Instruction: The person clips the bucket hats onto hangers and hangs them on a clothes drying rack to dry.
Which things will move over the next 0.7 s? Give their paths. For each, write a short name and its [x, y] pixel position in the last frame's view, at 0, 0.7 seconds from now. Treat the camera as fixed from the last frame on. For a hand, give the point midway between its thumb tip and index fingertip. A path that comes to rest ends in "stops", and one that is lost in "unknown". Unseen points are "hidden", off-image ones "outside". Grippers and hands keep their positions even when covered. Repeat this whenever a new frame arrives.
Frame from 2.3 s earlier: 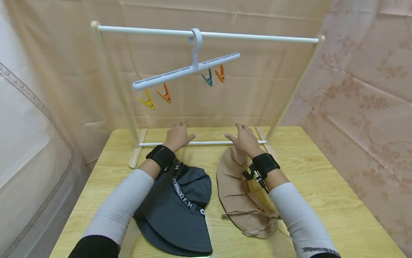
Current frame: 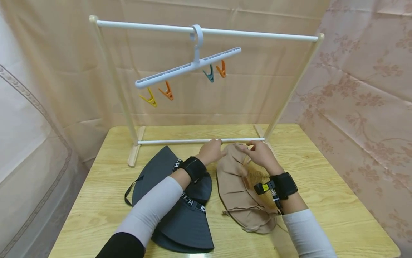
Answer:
left hand: [225, 148] [229, 158]
right hand: [243, 146] [249, 158]

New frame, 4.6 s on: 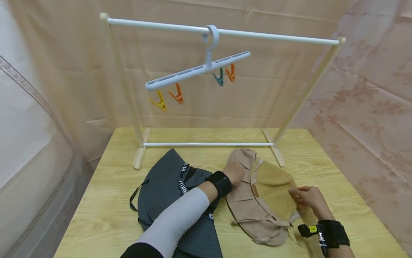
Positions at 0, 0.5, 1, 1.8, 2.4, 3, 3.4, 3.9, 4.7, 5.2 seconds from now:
right hand: [294, 190] [289, 190] [290, 183] [273, 184] [263, 183] [269, 185] [279, 186] [276, 187] [282, 186] [283, 179]

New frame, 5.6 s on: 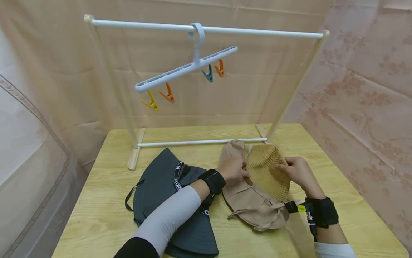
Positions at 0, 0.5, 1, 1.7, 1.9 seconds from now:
tan bucket hat with woven crown: [255, 183] [254, 182] [255, 179] [255, 169] [254, 167]
left hand: [247, 173] [249, 169] [249, 164] [245, 157] [244, 155]
right hand: [277, 167] [273, 164] [271, 157] [268, 141] [266, 138]

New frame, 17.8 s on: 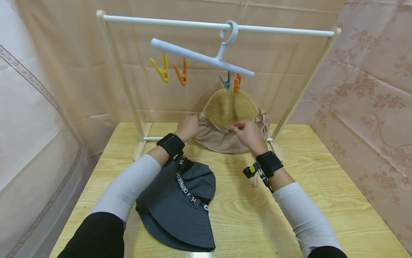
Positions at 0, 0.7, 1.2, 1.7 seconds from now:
left hand: [203, 127] [201, 129] [198, 140] [193, 156]
right hand: [232, 127] [224, 137] [221, 145] [216, 155]

